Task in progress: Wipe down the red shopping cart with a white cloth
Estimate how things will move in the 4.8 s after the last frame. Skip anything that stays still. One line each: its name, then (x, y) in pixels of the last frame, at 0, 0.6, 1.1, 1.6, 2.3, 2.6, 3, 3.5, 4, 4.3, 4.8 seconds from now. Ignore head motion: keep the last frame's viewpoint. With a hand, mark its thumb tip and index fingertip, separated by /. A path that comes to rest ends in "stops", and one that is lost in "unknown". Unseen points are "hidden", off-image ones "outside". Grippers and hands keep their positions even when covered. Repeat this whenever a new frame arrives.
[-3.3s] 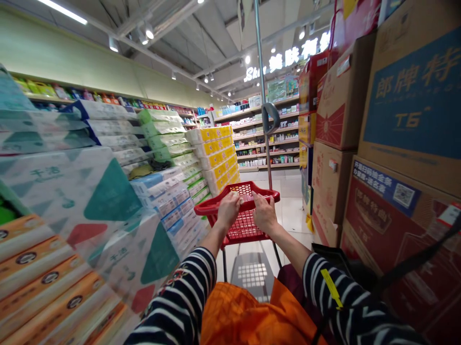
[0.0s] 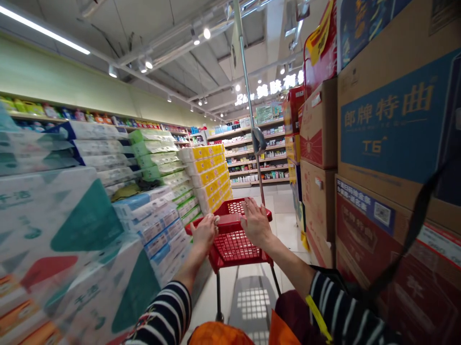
red shopping cart: (237, 238) (234, 237) (234, 238) (240, 242) (229, 241) (226, 241) (226, 242) (229, 242) (232, 247) (232, 245) (230, 245)
small white cloth: (216, 220) (215, 221) (211, 222) (217, 234) (240, 227) (239, 229) (244, 225) (242, 233) (236, 239) (232, 242) (198, 250)
left hand: (223, 222)/(223, 215) (214, 223)/(217, 217) (206, 221)/(211, 217) (212, 233)/(217, 226) (235, 228)/(240, 223) (235, 227)/(240, 221) (239, 228)/(245, 222) (237, 232)/(241, 226) (231, 242)/(235, 235) (227, 244)/(230, 237) (193, 253)/(198, 245)
right hand: (241, 216)/(239, 202) (244, 228)/(241, 216) (241, 232)/(238, 218) (260, 219)/(259, 210) (246, 228)/(241, 221) (258, 227)/(253, 219) (253, 231)/(248, 222) (264, 229)/(258, 222) (263, 234)/(258, 225) (263, 233)/(258, 224) (258, 236)/(254, 227)

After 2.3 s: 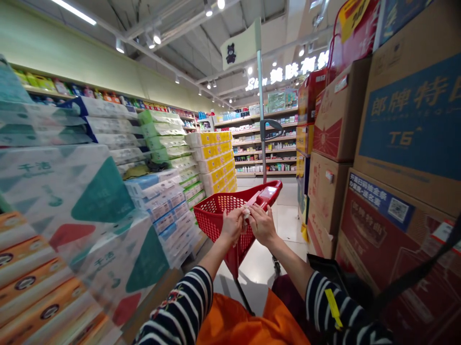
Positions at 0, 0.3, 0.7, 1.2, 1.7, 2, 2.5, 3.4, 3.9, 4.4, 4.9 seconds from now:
small white cloth: (246, 213) (244, 215) (249, 212) (246, 219) (241, 225) (236, 227) (203, 231) (261, 211) (272, 203) (284, 195) (253, 209)
left hand: (240, 214)/(246, 210) (240, 213)/(245, 208) (245, 214)/(250, 209) (241, 218)/(246, 213) (235, 226)/(239, 220) (231, 228)/(235, 222) (199, 233)/(203, 227) (259, 217)/(263, 211) (253, 207)/(255, 199) (239, 220)/(236, 213) (235, 235)/(233, 222)
right hand: (252, 215)/(247, 208) (263, 214)/(258, 207) (258, 218)/(253, 209) (269, 217)/(264, 210) (268, 222)/(263, 213) (267, 221)/(263, 212) (263, 223)/(259, 214) (266, 224)/(260, 213) (254, 214)/(254, 201) (284, 198)/(282, 188) (260, 217)/(254, 209)

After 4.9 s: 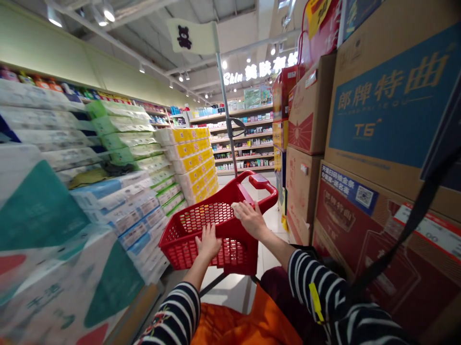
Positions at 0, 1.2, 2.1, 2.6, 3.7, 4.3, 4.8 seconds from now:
small white cloth: (235, 208) (231, 210) (210, 221) (171, 267) (192, 248) (216, 257) (222, 240)
left hand: (217, 238)/(215, 224) (215, 245)/(214, 227) (178, 258)/(176, 243) (164, 302)/(160, 285) (190, 281)/(188, 260) (208, 280)/(208, 258) (226, 271)/(224, 251)
right hand: (242, 215)/(235, 208) (237, 214)/(231, 209) (215, 225)/(210, 219) (178, 270)/(170, 272) (202, 252)/(191, 253) (224, 258)/(215, 257) (232, 245)/(223, 243)

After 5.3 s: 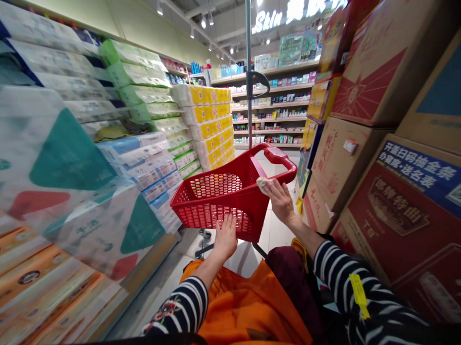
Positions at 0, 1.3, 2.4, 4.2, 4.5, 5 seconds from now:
small white cloth: (263, 184) (219, 222) (192, 229) hidden hidden hidden
left hand: (233, 235)/(234, 217) (204, 232)/(203, 212) (178, 240)/(176, 222) unknown
right hand: (273, 195)/(262, 188) (225, 225)/(215, 221) (196, 228)/(188, 227) unknown

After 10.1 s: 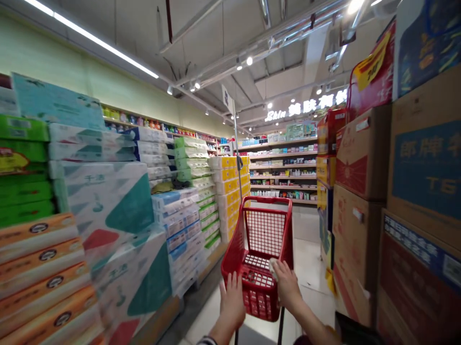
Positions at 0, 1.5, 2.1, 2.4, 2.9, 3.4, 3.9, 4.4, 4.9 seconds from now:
small white cloth: (274, 267) (273, 273) (269, 275) (255, 274) (257, 278) (252, 288) (254, 289) (263, 294) (266, 283)
left hand: (245, 303)/(242, 276) (238, 305)/(238, 277) (241, 305)/(236, 278) (237, 306)/(235, 279) (257, 290)/(257, 271) (243, 291)/(250, 279) (246, 297)/(254, 281) (257, 300)/(263, 286) (262, 300)/(270, 286)
right hand: (283, 282)/(272, 262) (277, 291)/(273, 272) (270, 288)/(269, 271) (259, 287)/(253, 276) (256, 298)/(253, 271) (279, 304)/(267, 279) (277, 304)/(266, 280) (277, 304)/(267, 277) (275, 300)/(265, 276)

